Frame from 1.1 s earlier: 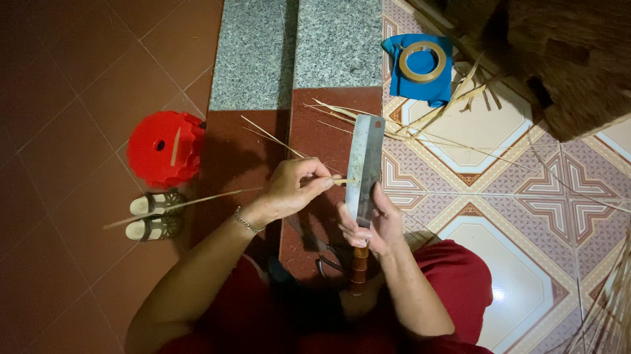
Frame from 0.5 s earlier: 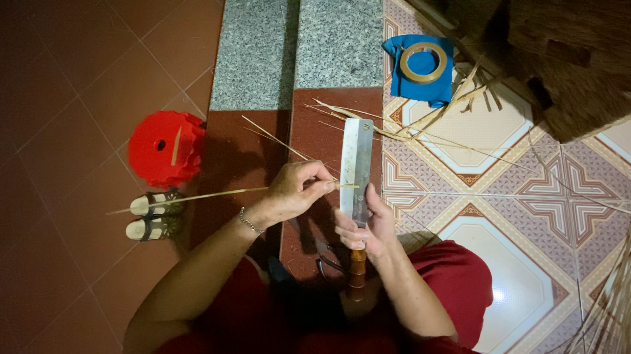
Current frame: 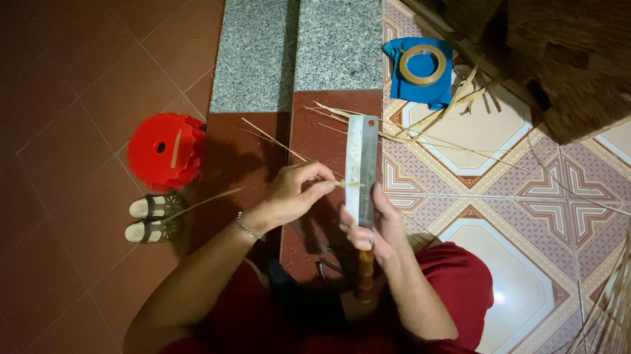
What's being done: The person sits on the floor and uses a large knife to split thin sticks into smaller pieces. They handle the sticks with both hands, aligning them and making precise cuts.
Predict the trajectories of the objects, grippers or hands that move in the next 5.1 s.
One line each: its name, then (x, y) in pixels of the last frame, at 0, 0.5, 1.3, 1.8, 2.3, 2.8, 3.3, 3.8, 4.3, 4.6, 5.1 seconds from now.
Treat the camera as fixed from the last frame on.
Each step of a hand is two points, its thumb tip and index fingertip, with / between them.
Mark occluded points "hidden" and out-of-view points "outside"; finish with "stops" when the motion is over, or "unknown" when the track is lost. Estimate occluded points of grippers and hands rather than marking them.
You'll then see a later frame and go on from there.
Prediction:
large cleaver with wooden handle: (362, 195) (340, 277) (359, 291) (370, 299) (400, 192) (396, 169) (424, 168) (412, 204) (368, 193) (377, 182) (379, 176)
long thin bamboo strip: (246, 188) (260, 215) (253, 257) (270, 224) (300, 221) (300, 203) (282, 193) (285, 179) (307, 184) (317, 180) (328, 183)
left hand: (333, 185)/(331, 181) (305, 267)/(307, 269) (274, 317)/(281, 319) (303, 284)/(306, 282) (328, 242)/(324, 239) (328, 213)/(325, 211) (314, 200)/(315, 202) (312, 186)/(311, 184) (326, 195)/(318, 189) (327, 187)/(326, 184) (327, 185)/(328, 183)
right hand: (384, 185)/(349, 205) (393, 243)/(345, 277) (389, 234)/(344, 247) (406, 261)/(367, 259) (421, 196)/(378, 198) (417, 164)/(382, 167) (449, 156)/(419, 155) (432, 206)/(370, 176) (386, 197)/(344, 196) (398, 175)/(359, 176) (397, 163)/(365, 163)

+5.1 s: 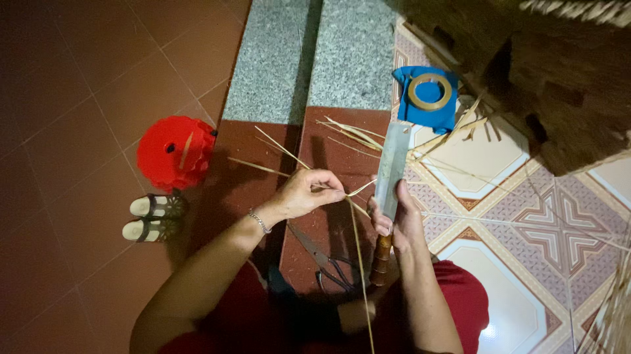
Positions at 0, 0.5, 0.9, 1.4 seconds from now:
large cleaver with wooden handle: (388, 192) (395, 189) (386, 201) (376, 201)
long thin bamboo strip: (340, 194) (342, 189) (347, 180) (355, 189)
left hand: (340, 196)/(341, 193) (340, 191)/(340, 188) (343, 182)/(340, 181) (350, 192)/(342, 192)
right hand: (407, 181)/(375, 179) (411, 173)/(384, 173) (410, 196)/(374, 196) (393, 193)/(363, 206)

